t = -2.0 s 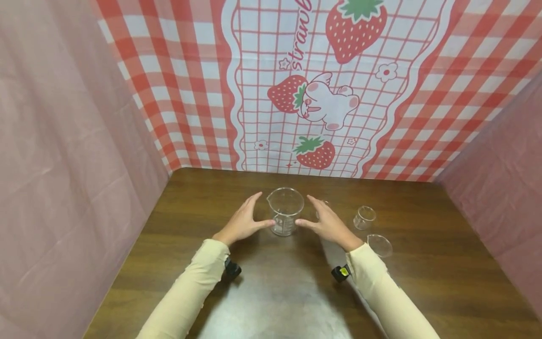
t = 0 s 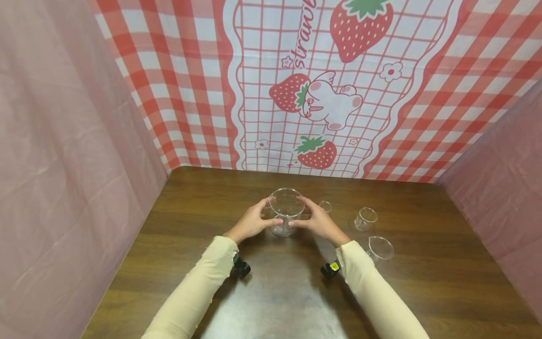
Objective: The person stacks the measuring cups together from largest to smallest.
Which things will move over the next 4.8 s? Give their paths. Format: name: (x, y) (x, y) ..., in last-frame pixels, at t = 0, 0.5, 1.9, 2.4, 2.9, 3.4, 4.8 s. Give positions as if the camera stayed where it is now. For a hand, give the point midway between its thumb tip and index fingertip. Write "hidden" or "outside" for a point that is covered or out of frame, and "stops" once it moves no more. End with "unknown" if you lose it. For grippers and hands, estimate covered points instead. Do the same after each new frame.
large glass beaker: (285, 211) (286, 212) (292, 220) (294, 228) (297, 235) (298, 241) (300, 244)
left hand: (283, 208) (284, 208) (291, 216) (294, 226) (297, 233) (297, 239) (300, 239)
right hand: (298, 209) (297, 210) (304, 219) (306, 229) (310, 237) (310, 243) (314, 244)

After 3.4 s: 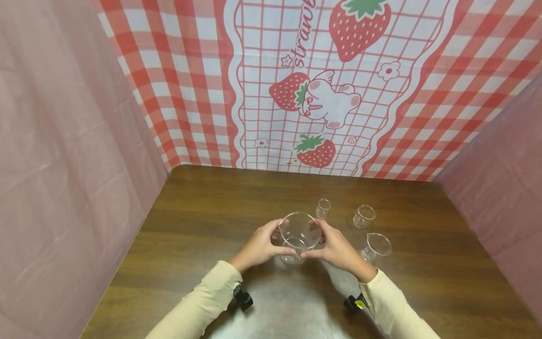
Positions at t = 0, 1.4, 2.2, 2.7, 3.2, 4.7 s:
right hand: (309, 239) (313, 241) (319, 236) (324, 233) (333, 234) (370, 237)

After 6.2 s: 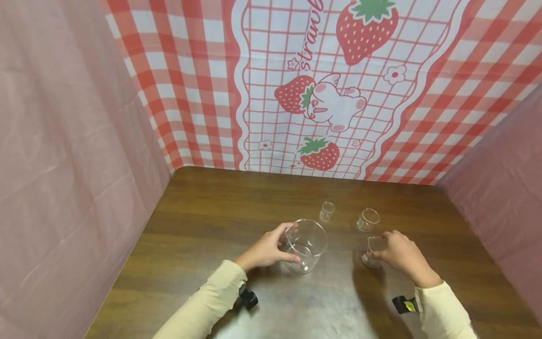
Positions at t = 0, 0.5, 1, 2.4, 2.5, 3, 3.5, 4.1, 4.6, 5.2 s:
medium glass beaker: (376, 251) (379, 244) (383, 239) (369, 221) (369, 220) (359, 217) (351, 217) (345, 218) (339, 220) (334, 222)
right hand: (378, 245) (377, 239) (380, 233) (367, 213) (366, 213) (357, 209) (349, 209) (344, 210) (336, 214) (330, 218)

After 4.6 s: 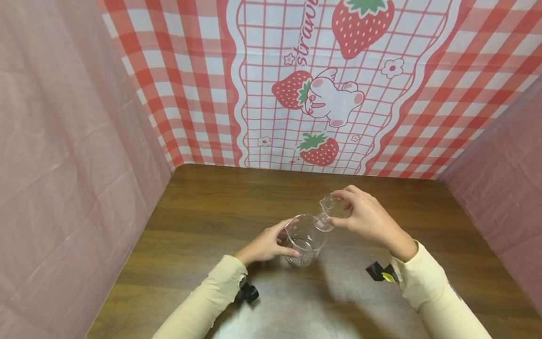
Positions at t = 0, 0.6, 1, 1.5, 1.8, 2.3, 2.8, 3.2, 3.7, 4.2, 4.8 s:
medium glass beaker: (332, 213) (327, 216) (323, 218) (318, 222) (316, 225) (312, 229) (308, 231) (306, 234) (303, 236) (302, 239) (301, 241)
right hand: (333, 209) (327, 213) (324, 213) (320, 218) (316, 221) (313, 225) (311, 227) (310, 229) (305, 231) (302, 234) (300, 234)

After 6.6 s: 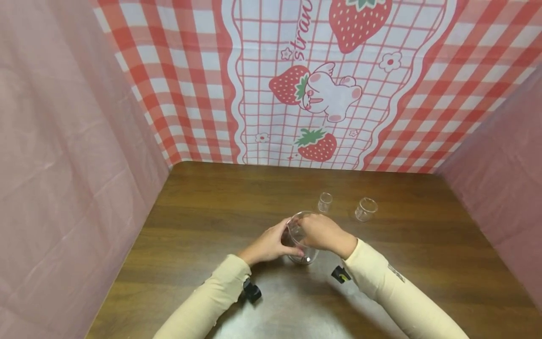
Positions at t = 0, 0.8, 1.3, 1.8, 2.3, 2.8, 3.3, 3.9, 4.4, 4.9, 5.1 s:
right hand: (302, 236) (300, 234) (298, 232) (298, 231) (300, 226) (305, 223) (307, 223) (306, 222) (308, 218) (311, 214) (313, 212)

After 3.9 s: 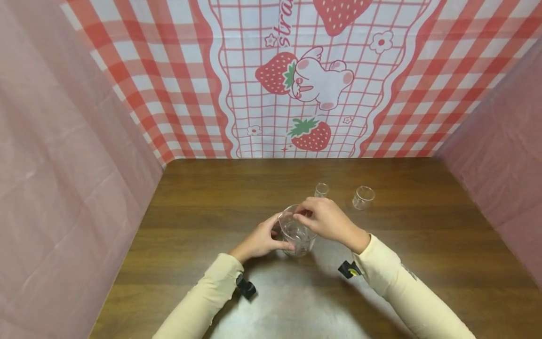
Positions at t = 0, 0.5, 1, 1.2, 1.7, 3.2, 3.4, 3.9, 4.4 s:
right hand: (300, 215) (301, 212) (304, 207) (306, 206) (310, 202) (328, 192) (330, 193) (333, 194) (339, 191)

